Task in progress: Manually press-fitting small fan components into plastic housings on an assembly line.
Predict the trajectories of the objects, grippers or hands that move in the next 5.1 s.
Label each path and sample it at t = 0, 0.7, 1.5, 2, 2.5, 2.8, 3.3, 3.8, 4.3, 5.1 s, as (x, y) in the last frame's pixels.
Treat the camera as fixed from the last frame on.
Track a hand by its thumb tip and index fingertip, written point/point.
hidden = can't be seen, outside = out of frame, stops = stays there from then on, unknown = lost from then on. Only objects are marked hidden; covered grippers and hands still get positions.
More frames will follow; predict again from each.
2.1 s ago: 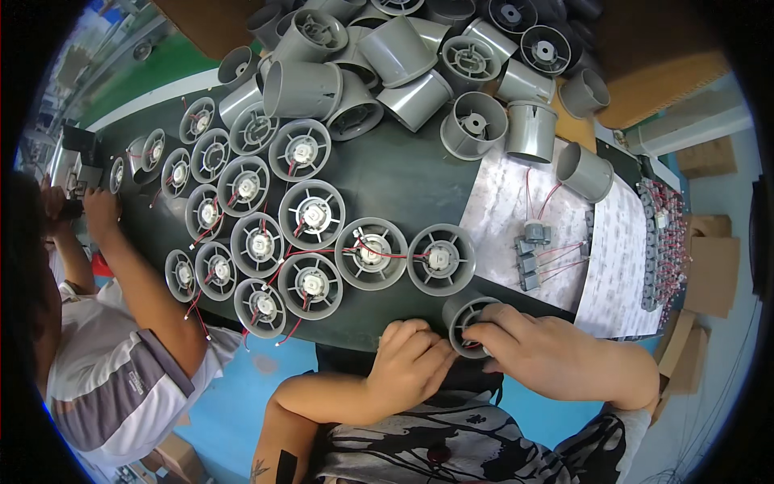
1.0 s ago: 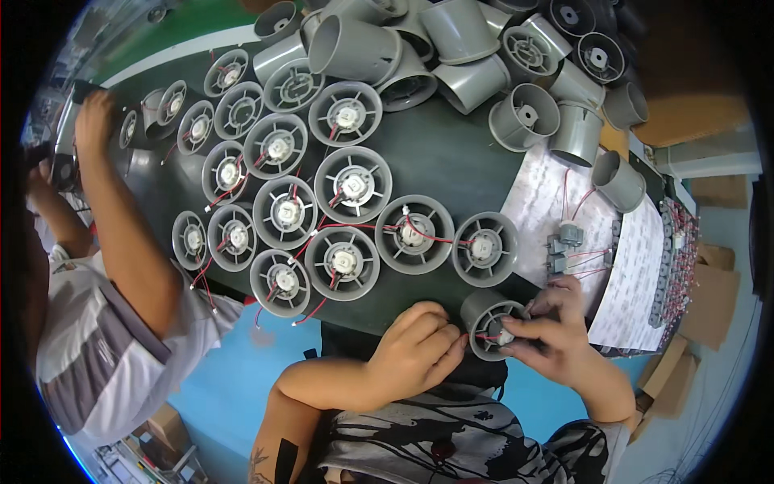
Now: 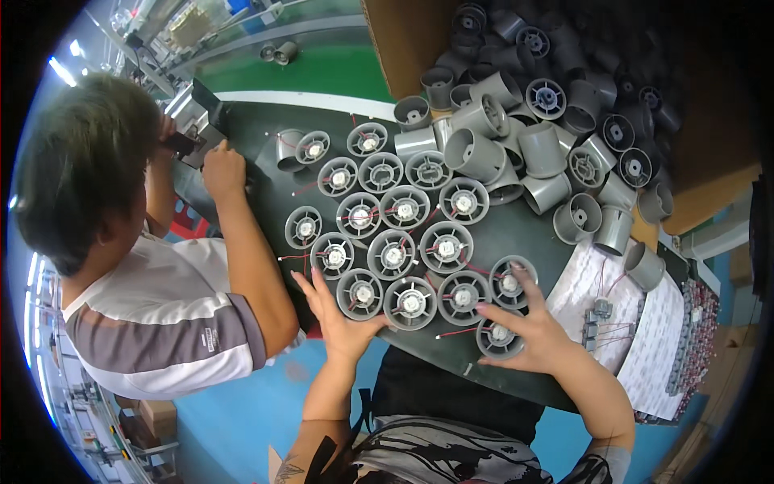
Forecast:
gray plastic housing: (499, 335) (387, 257) (400, 263) stops
gray housing with wired motor: (513, 281) (399, 207) stops
gray housing with wired motor: (463, 298) (356, 221) stops
gray housing with wired motor: (410, 302) (326, 262) stops
gray housing with wired motor: (446, 247) (371, 180) stops
gray housing with wired motor: (359, 294) (298, 247) stops
gray housing with wired motor: (391, 254) (322, 207) stops
gray plastic housing: (577, 218) (577, 218) (576, 218) (532, 298) (518, 263) (543, 280) (546, 304) (562, 294) (558, 304) (458, 254)
small motor with red wires: (601, 310) (601, 310) (599, 304) (652, 298) (609, 309) (597, 297) hidden hidden hidden (457, 256)
left hand: (395, 315)/(308, 268) (351, 276)/(290, 267) (556, 265)/(565, 230) (506, 278)/(507, 304) (511, 313)/(484, 234) (531, 312)/(522, 248) (525, 341)/(541, 279) (516, 330)/(512, 324) (507, 338)/(508, 329) (554, 231)/(561, 179)
right hand: (486, 362)/(480, 311) (379, 292)/(371, 222) (579, 322)/(592, 293) (621, 311)/(634, 284) (571, 316)/(575, 305) (563, 302)/(565, 293) (562, 309)/(563, 297) (548, 327)/(554, 308) (536, 341)/(543, 316) (598, 291)/(610, 287)

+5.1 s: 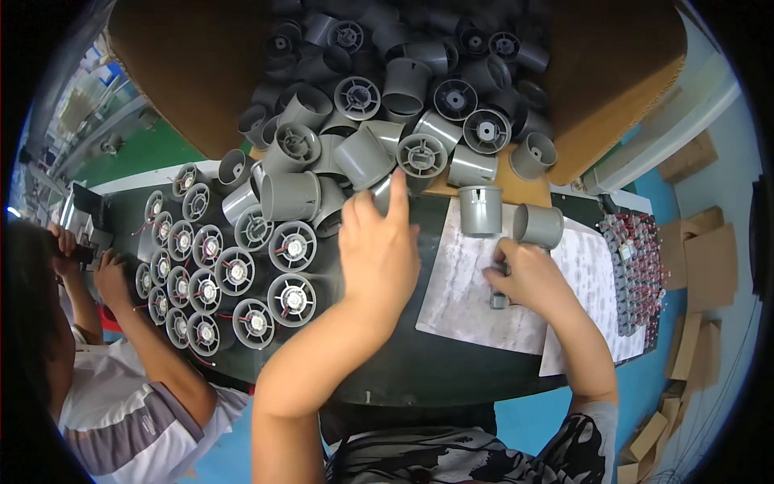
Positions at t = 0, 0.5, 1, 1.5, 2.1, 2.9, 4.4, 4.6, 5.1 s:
gray plastic housing: (387, 194) (415, 312) (401, 326) (398, 326) (398, 328) (400, 332) (389, 314) stops
small motor with red wires: (498, 271) (487, 295) (496, 302) (510, 339) (449, 340) hidden (401, 318) (397, 314) (383, 310)
left hand: (406, 233)/(391, 179) (435, 330)/(395, 288) (424, 351)/(375, 296) (416, 352)/(374, 310) (413, 348)/(367, 298) (412, 354)/(339, 295) (368, 340)/(363, 343) (378, 355)/(350, 324) (400, 341)/(375, 303)
right hand: (490, 273)/(503, 262) (501, 298)/(493, 275) (486, 317)/(467, 287) (505, 344)/(494, 315) (535, 291)/(528, 284) (448, 346)/(422, 337) (406, 343)/(394, 313) (402, 329)/(396, 303) (422, 361)/(408, 312)

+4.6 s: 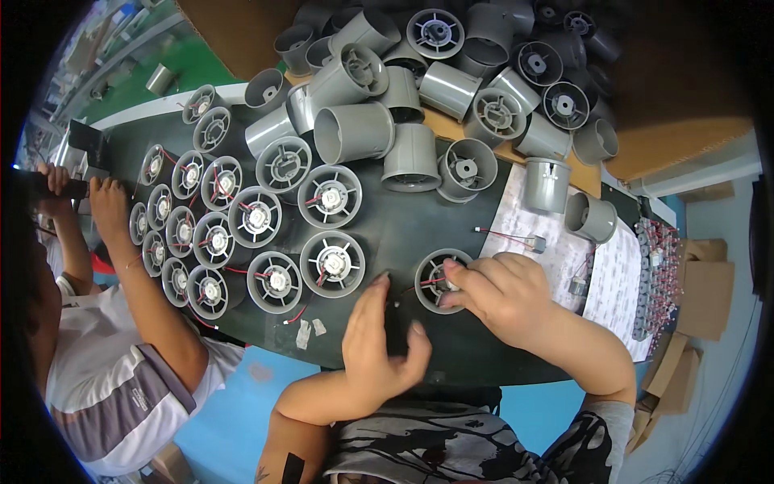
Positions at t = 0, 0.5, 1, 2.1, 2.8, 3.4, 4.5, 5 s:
gray plastic housing: (445, 281) (437, 280) (421, 270) (421, 270) (408, 279) hidden (398, 270) (398, 270)
gray plastic housing: (410, 157) (410, 157) (410, 157) (410, 157) (410, 157) (410, 157) (463, 331) (468, 331)
small motor with red wires: (450, 282) (436, 276) (422, 271) (422, 271) (409, 278) hidden (398, 270) (398, 270)
small motor with red wires: hidden hidden (658, 210) (720, 232) hidden hidden hidden hidden
small motor with red wires: hidden hidden hidden hidden (567, 307) (575, 274) hidden hidden
left hand: (418, 325)/(395, 288) (439, 311)/(426, 266) (470, 341)/(474, 305) (454, 354)/(466, 330) (437, 319)/(430, 295) (410, 241)/(422, 212) (453, 370)/(439, 310) (435, 353)/(437, 326)
right hand: (452, 299)/(454, 270) (462, 336)/(462, 281) (648, 225)/(663, 192) (717, 249)/(725, 225) (565, 307)/(559, 290) (561, 293)/(562, 286) (512, 349)/(512, 340) (477, 354)/(480, 345)

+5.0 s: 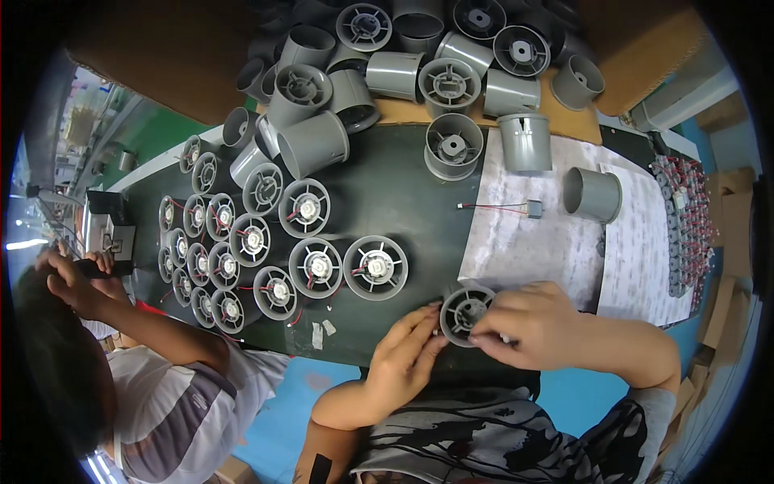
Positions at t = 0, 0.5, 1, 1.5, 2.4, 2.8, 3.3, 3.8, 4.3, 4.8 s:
gray plastic housing: (316, 267) (316, 267) (316, 267) (316, 267) (297, 260) (290, 261) stops
gray plastic housing: (375, 267) (375, 267) (375, 267) (375, 267) (352, 234) (366, 195) stops
gray plastic housing: (469, 315) (475, 302) (451, 320) (443, 324) (376, 295) (343, 267) stops
gray plastic housing: (453, 145) (453, 145) (453, 145) (453, 145) (453, 145) (436, 302) (441, 306) (455, 308) (472, 306) (472, 308)
small motor with red wires: (318, 267) (318, 267) (318, 267) (318, 267) (300, 260) (294, 261) stops
small motor with red wires: (377, 266) (377, 266) (377, 266) (377, 266) (354, 234) (368, 196) stops
small motor with red wires: hidden hidden hidden hidden (375, 294) (345, 267) stops
small motor with red wires: (533, 209) (533, 209) (533, 209) (533, 209) (533, 209) (533, 209) (518, 261) (525, 275) (531, 290) (536, 305)
left hand: (444, 340)/(439, 313) (441, 341)/(438, 338) (459, 364)/(427, 332) (444, 340)/(413, 278) (392, 306)/(344, 255) (463, 353)/(391, 318) (459, 334)/(407, 274) (476, 329)/(406, 272) (477, 349)/(431, 284) (482, 333)/(447, 270)
right hand: (480, 338)/(481, 328) (493, 326)/(478, 302) (465, 338)/(452, 315) (453, 340)/(446, 323) (426, 261)/(412, 218) (472, 284)/(469, 269) (523, 257)/(508, 255) (497, 320)/(501, 314) (493, 326)/(499, 324) (496, 309)/(506, 302)

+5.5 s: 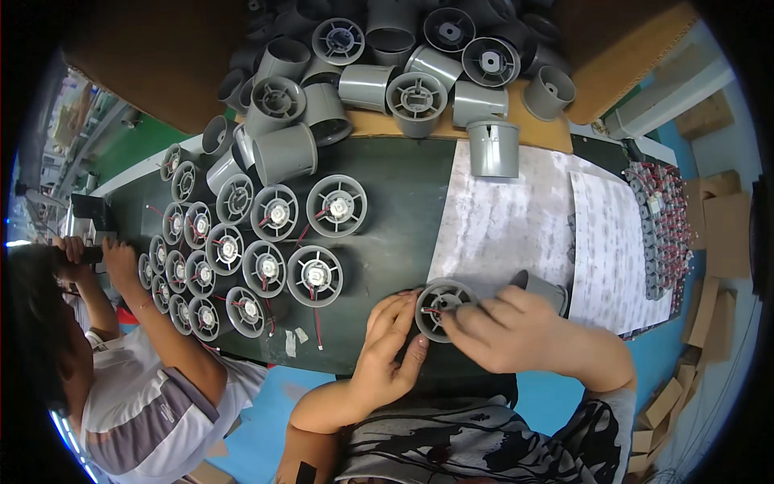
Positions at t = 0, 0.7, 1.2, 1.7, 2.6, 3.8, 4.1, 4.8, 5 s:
gray plastic housing: (445, 311) (459, 318) (452, 312) (450, 318) (376, 271) stops
gray plastic housing: (542, 293) (542, 293) (542, 293) (542, 293) (478, 314) (468, 316) (461, 318) (430, 336) (457, 331)
small motor with red wires: hidden hidden hidden hidden hidden hidden hidden (499, 295) (548, 285)
bunch of small wired motors: hidden hidden hidden hidden hidden (567, 265) (506, 242) stops
left hand: (423, 337)/(420, 299) (424, 331)/(423, 317) (418, 334)/(414, 333) (421, 348)/(408, 318) (453, 343)/(464, 317) (460, 347)/(452, 327) (458, 349)/(444, 330) (417, 366)/(403, 347) (436, 374)/(452, 356)
right hand: (473, 327)/(454, 314) (457, 329)/(448, 313) (473, 329)/(462, 302) (458, 343)/(452, 309) (525, 356)/(541, 315) (557, 311)/(577, 276) (483, 301)/(486, 247) (496, 311)/(495, 289) (523, 291)/(523, 266)

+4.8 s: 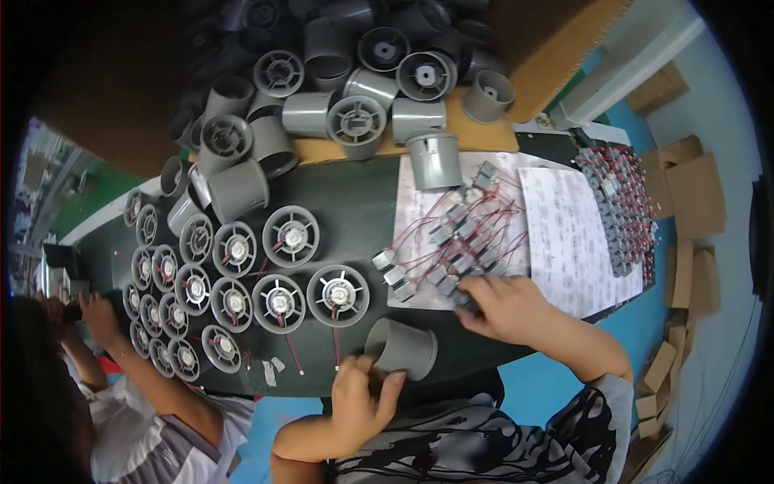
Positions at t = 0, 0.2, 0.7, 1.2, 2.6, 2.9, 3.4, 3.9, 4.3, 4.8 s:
gray plastic housing: (402, 348) (425, 340) (423, 354) (410, 352) (407, 351) (410, 353) (405, 350) (409, 354) (412, 347) (408, 353)
small motor with red wires: (464, 299) (511, 282) (526, 325) (467, 350) hidden hidden hidden hidden hidden (419, 356)
left hand: (396, 379)/(379, 362) (415, 383)/(426, 364) (403, 368)/(389, 355) (414, 376)/(397, 341) (405, 380)/(381, 345) (411, 381)/(392, 350) (402, 376)/(391, 368) (399, 381)/(393, 374) (396, 380)/(392, 373) (378, 386)/(362, 375)
right hand: (464, 314)/(459, 293) (487, 292)/(483, 268) (498, 341)/(489, 330) (441, 357)/(437, 350) (449, 375)/(423, 376) (435, 378)/(415, 368) (432, 375)/(418, 360) (454, 372)/(421, 364) (450, 358)/(424, 339) (433, 377)/(412, 350)

